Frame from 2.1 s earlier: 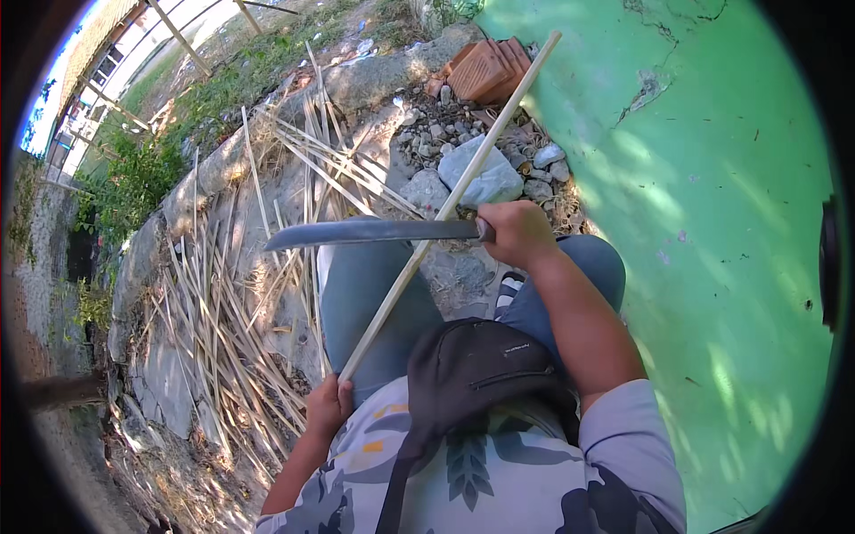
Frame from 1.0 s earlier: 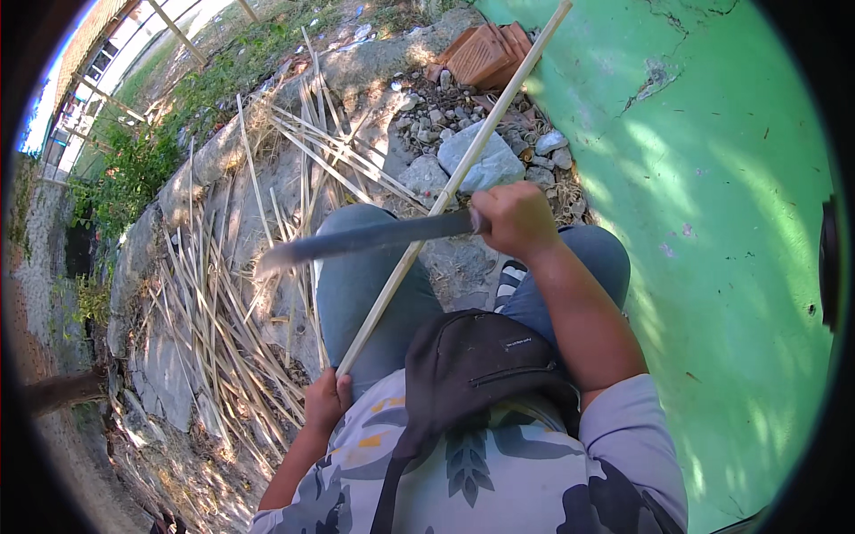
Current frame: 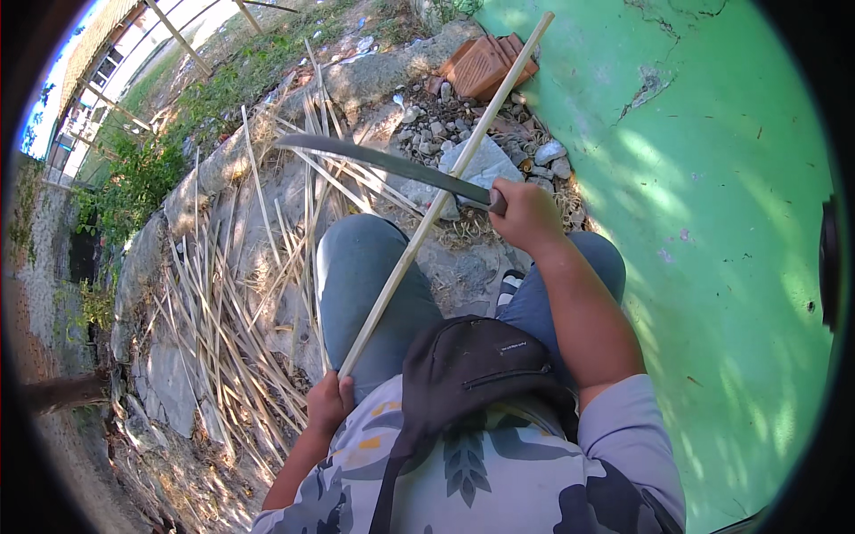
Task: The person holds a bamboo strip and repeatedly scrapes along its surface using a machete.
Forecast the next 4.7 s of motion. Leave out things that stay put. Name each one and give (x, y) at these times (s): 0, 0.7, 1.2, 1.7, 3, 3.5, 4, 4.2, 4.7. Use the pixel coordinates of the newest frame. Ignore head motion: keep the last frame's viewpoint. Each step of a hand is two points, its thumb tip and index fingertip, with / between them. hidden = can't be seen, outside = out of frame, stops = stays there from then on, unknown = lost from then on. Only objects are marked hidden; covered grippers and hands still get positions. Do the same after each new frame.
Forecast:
long steel machete: (401, 167) (392, 194) (401, 196) (399, 192) (419, 166) (429, 147) (415, 154) (382, 216) (386, 235)
long pale bamboo strip: (438, 202) (441, 200) (434, 193) (450, 207) (445, 207) (444, 211) (451, 205) (462, 200) (462, 205)
left hand: (349, 378)/(337, 385) (343, 379)/(335, 388) (331, 370)/(336, 387) stops
right hand: (493, 213)/(498, 202) (494, 221)/(500, 209) (505, 224)/(513, 213) (498, 221)/(502, 216) (501, 227)/(502, 219) (515, 202)/(517, 197) (504, 219)/(510, 212) (489, 240)/(492, 229) (493, 230)/(495, 220)

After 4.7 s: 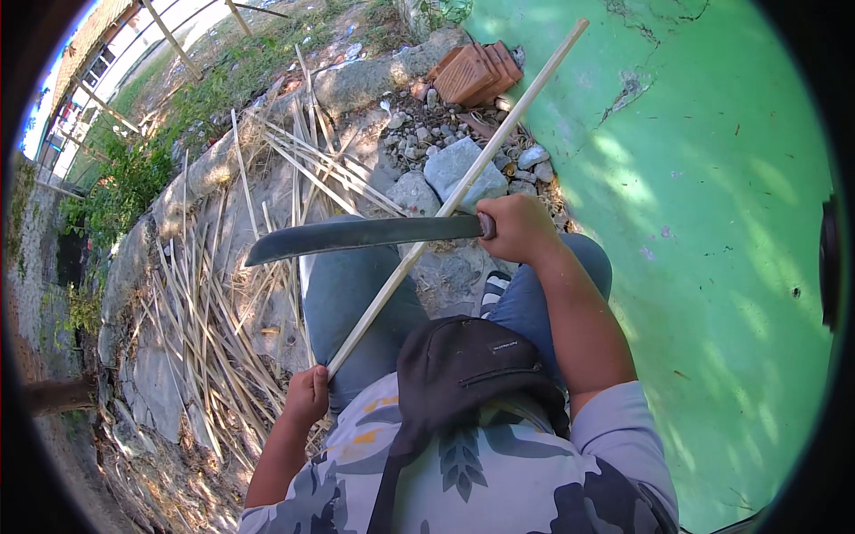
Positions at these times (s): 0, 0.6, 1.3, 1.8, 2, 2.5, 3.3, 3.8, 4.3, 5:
long steel machete: (377, 231) (405, 166) (367, 266) (376, 232) (427, 133) (392, 226) (430, 123) (474, 87) (499, 74) (474, 83)
long pale bamboo strip: (450, 204) (434, 209) (446, 201) (447, 200) (433, 200) (443, 203) (441, 197) (437, 203) (451, 204) (459, 199)
left hand: (324, 367)/(323, 384) (322, 369)/(321, 388) (321, 368)/(320, 387) (324, 367)/(322, 386) (321, 362)/(320, 382) (320, 362)/(319, 380) (320, 366)/(320, 384) (321, 363)/(322, 381) (318, 362)/(315, 378) (349, 350)/(329, 346)
right hand: (481, 227)/(483, 218) (494, 209)/(500, 201) (466, 241)/(469, 228) (480, 232)/(484, 219) (497, 194)/(502, 188) (493, 218)/(497, 210) (505, 198)/(512, 189) (504, 180)/(510, 178) (495, 193)/(500, 192) (478, 202)/(481, 201)

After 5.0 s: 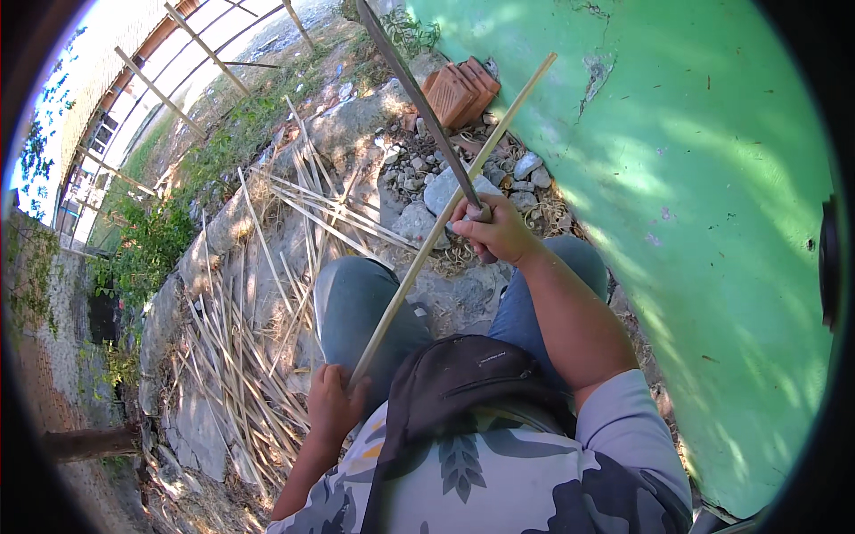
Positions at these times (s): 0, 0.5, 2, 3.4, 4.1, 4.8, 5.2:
long steel machete: (427, 113) (380, 201) (450, 121) (376, 273) (388, 223) (380, 264) (373, 269)
long pale bamboo strip: (440, 227) (419, 227) (429, 246) stops
left hand: (363, 380)/(344, 378) (356, 378)/(350, 386) (358, 389)/(351, 399) stops
right hand: (455, 227)/(459, 225) (470, 237)/(478, 228) (496, 202)/(504, 196) (463, 267)/(468, 257) (471, 246)/(473, 242) (467, 253)/(469, 246) (461, 254)/(463, 248)

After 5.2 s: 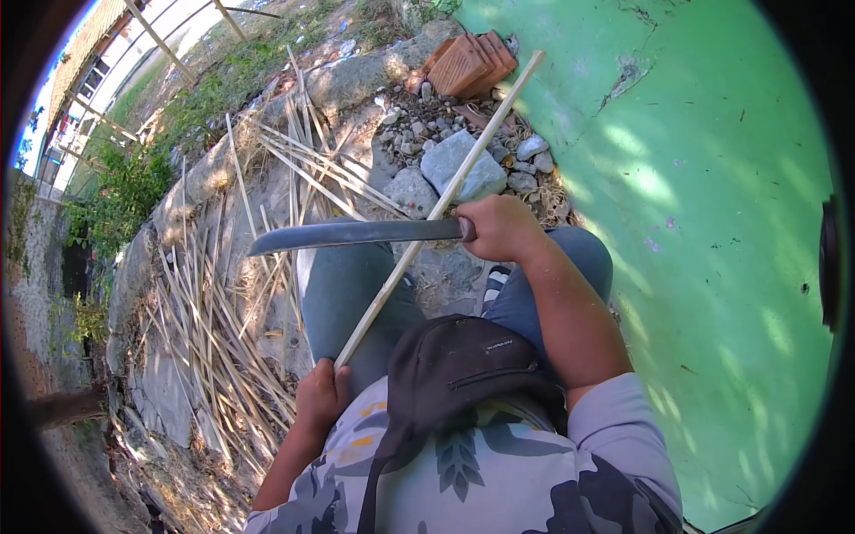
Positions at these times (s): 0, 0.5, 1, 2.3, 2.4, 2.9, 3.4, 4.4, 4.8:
long steel machete: (371, 232) (370, 254) (409, 153) (438, 158) (415, 205) (396, 216) (378, 235) (377, 227) (391, 183)
long pale bamboo strip: (433, 218) (436, 219) (436, 211) (449, 217) (452, 213) (450, 214) (448, 212) (437, 207) (437, 214)
right hand: (469, 229)/(471, 223) (469, 238)/(474, 226) (491, 200)/(509, 192) (537, 202)/(539, 188) (525, 221)/(525, 206) (508, 226)/(510, 213) (483, 240)/(490, 229) (486, 233)/(483, 222) (488, 221)/(490, 214)

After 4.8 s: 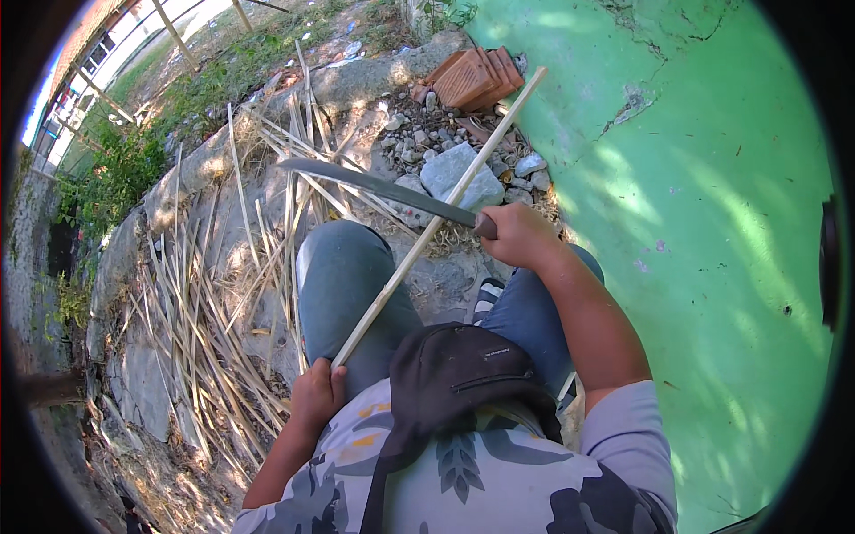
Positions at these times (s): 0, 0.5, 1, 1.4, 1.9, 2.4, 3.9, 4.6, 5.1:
long steel machete: (394, 191) (411, 152) (406, 138) (430, 141) (420, 154) (380, 221) (383, 190) (383, 209) (383, 224)
long pale bamboo strip: (436, 224) (432, 223) (422, 211) (426, 220) (424, 223) (426, 220) (428, 218) (432, 217) (424, 226)
right hand: (487, 234)/(489, 227) (488, 219)/(493, 211) (481, 215)/(485, 206) (491, 215)/(492, 207) (488, 217)/(491, 212) (479, 230)/(478, 217) (474, 234)/(477, 219) (480, 232)/(482, 218) (477, 239)/(476, 233)

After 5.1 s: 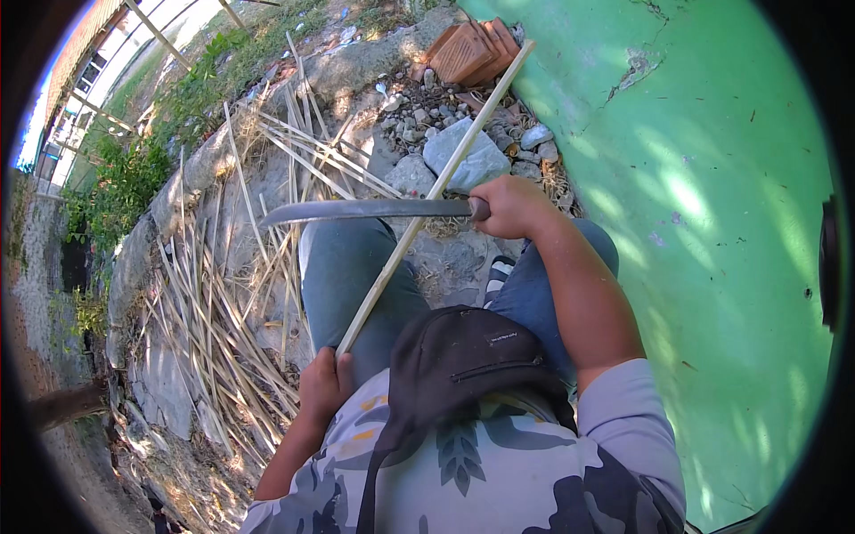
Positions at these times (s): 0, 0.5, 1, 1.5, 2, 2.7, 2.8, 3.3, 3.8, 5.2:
long steel machete: (382, 208) (385, 208) (375, 211) (368, 227) (398, 152) (373, 195) (377, 212) (381, 169) (380, 190) (377, 197)
right hand: (481, 218)/(480, 212) (483, 220)/(482, 211) (479, 224)/(479, 215) (470, 233)/(470, 224) (481, 218)/(480, 211) (473, 232)/(473, 225) (475, 230)/(474, 220) (477, 223)/(478, 216) stops

